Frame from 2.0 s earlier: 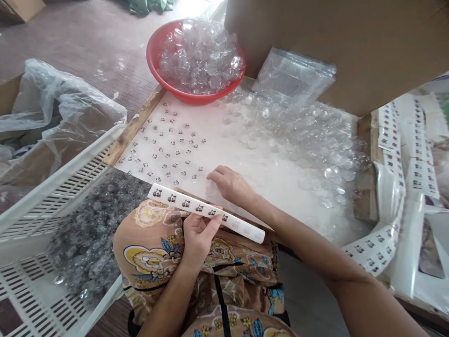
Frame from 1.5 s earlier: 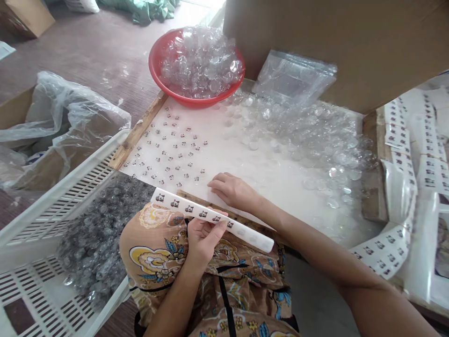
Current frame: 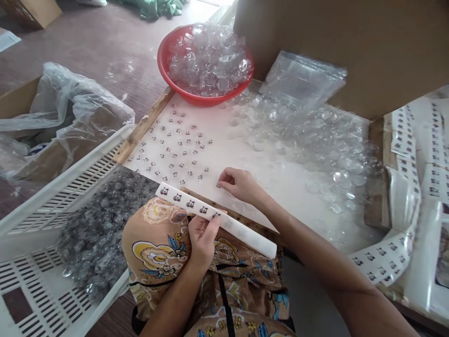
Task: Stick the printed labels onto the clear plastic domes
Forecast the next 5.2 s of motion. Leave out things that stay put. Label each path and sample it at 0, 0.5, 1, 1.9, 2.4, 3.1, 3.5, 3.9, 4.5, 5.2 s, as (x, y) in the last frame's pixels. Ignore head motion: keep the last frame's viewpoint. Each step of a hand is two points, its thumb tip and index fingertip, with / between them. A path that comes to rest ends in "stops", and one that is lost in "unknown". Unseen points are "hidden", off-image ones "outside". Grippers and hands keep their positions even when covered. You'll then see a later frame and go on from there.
folded white label backing strip: (216, 217) (216, 216) (219, 205) (216, 207) (220, 207) (221, 207) (220, 207) (220, 207) (215, 202) (223, 208)
left hand: (217, 216)/(224, 215) (217, 215)/(223, 212) (231, 212)/(228, 210) (231, 212)/(228, 207) (233, 212)/(231, 213) (233, 213)/(229, 212) (233, 212)/(230, 212) (233, 213)/(231, 212) (235, 217)/(226, 216) (235, 214)/(232, 212)
right hand: (220, 184)/(220, 185) (220, 184)/(215, 180) (225, 204)/(221, 208) (231, 171)/(230, 172) (218, 183)/(215, 179) (232, 177)/(233, 180) (246, 159)/(248, 161) (240, 159)/(237, 156) (206, 196)/(204, 201) (255, 170)/(257, 172)

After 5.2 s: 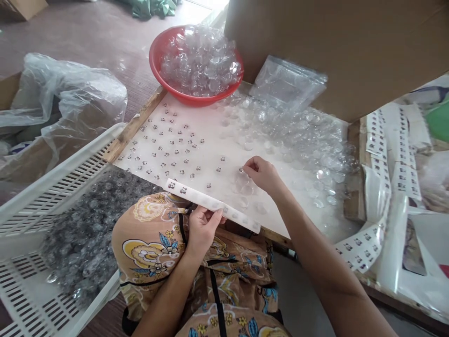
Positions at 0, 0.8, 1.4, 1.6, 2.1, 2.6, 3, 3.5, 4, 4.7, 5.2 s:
folded white label backing strip: (213, 205) (219, 209) (219, 208) (218, 207) (219, 208) (212, 206) (220, 209) (223, 214) (223, 215) (193, 274) (192, 205)
left hand: (225, 210)/(222, 210) (230, 213)/(226, 215) (231, 215)/(227, 213) (231, 214)/(228, 212) (231, 214)/(227, 212) (232, 219)/(223, 226) (231, 217)/(228, 218) (234, 223)/(235, 221) (233, 224)/(234, 220) (204, 233)/(215, 244) (208, 204)/(207, 197)
right hand: (245, 169)/(246, 171) (205, 179)/(204, 176) (234, 170)/(238, 173) (237, 177)/(239, 179) (226, 173)/(226, 167) (187, 183)/(186, 185) (217, 173)/(218, 176) (227, 189)/(231, 191) (217, 181)/(217, 174) (217, 204)/(217, 210) (238, 204)/(238, 195)

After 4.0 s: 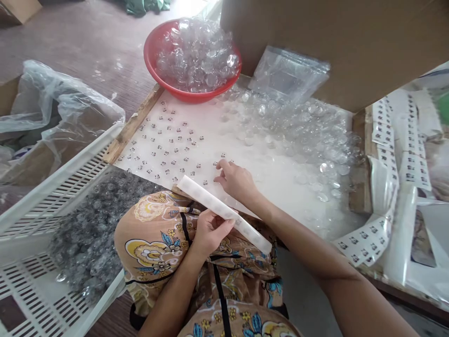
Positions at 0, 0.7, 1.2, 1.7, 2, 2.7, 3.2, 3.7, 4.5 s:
folded white label backing strip: (224, 213) (196, 272) (193, 203) (190, 213) (209, 225) (202, 206) (205, 210) (212, 223) (207, 210)
left hand: (235, 221)/(237, 217) (205, 231)/(217, 241) (210, 201)/(208, 195) (215, 208)/(216, 203) (233, 226)/(231, 225) (225, 205)/(222, 205) (225, 208)/(222, 210) (232, 224)/(229, 229) (228, 210)/(226, 212)
right hand: (219, 178)/(218, 172) (218, 202)/(218, 207) (240, 201)/(239, 192) (256, 186)/(257, 188) (240, 175)/(242, 177) (232, 167)/(231, 162) (249, 204)/(249, 208) (235, 199)/(236, 200) (238, 211)/(236, 213)

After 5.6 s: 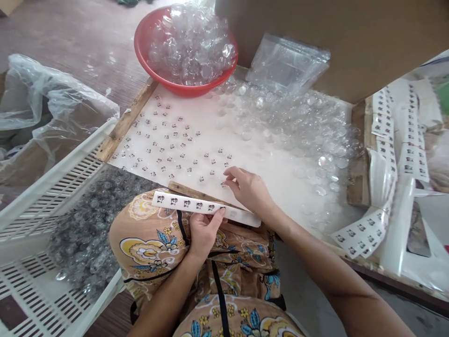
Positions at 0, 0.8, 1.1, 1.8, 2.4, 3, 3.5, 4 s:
folded white label backing strip: (207, 208) (211, 207) (210, 206) (213, 204) (211, 202) (215, 205) stops
left hand: (225, 208)/(223, 205) (216, 205)/(222, 199) (215, 205)/(221, 199) (212, 206)/(212, 190) stops
right hand: (229, 182)/(225, 178) (253, 178)/(255, 180) (245, 180)/(244, 182) (220, 205)/(215, 203) (222, 204)/(218, 206) (247, 169)/(248, 170) (236, 169)/(233, 160) (221, 205)/(215, 203)

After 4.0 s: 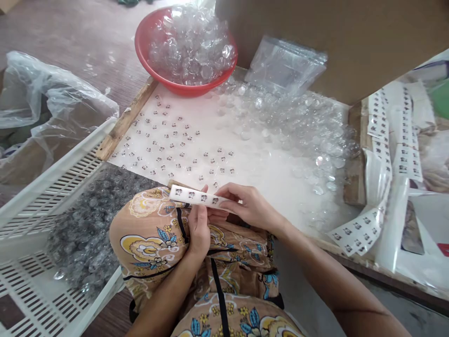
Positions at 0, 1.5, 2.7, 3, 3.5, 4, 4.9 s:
folded white label backing strip: (216, 201) (226, 206) (232, 213) (233, 212) (234, 215) (230, 213) (231, 213)
right hand: (220, 204)/(214, 202) (235, 172)/(231, 166) (266, 194)/(270, 199) (264, 195)/(267, 198) (228, 187)/(226, 185) (232, 190)/(232, 194) (243, 182)/(241, 178)

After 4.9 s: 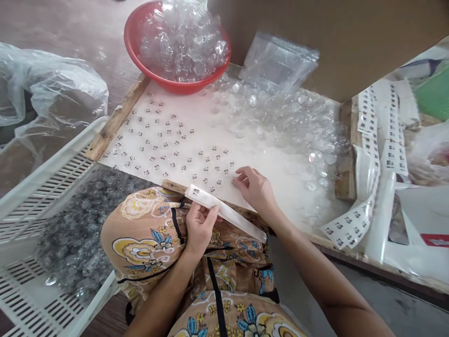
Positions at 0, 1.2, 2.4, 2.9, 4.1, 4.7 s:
folded white label backing strip: (226, 212) (229, 212) (221, 211) (226, 217) (211, 276) (305, 201)
left hand: (218, 206)/(214, 206) (222, 208)/(217, 206) (223, 211)/(217, 208) (222, 208)/(218, 209) (202, 216)/(212, 210) (220, 204)/(215, 195)
right hand: (238, 181)/(236, 176) (228, 178)/(226, 172) (203, 194)/(201, 196) (247, 174)/(250, 178) (219, 202)/(204, 195) (270, 184)/(269, 186)

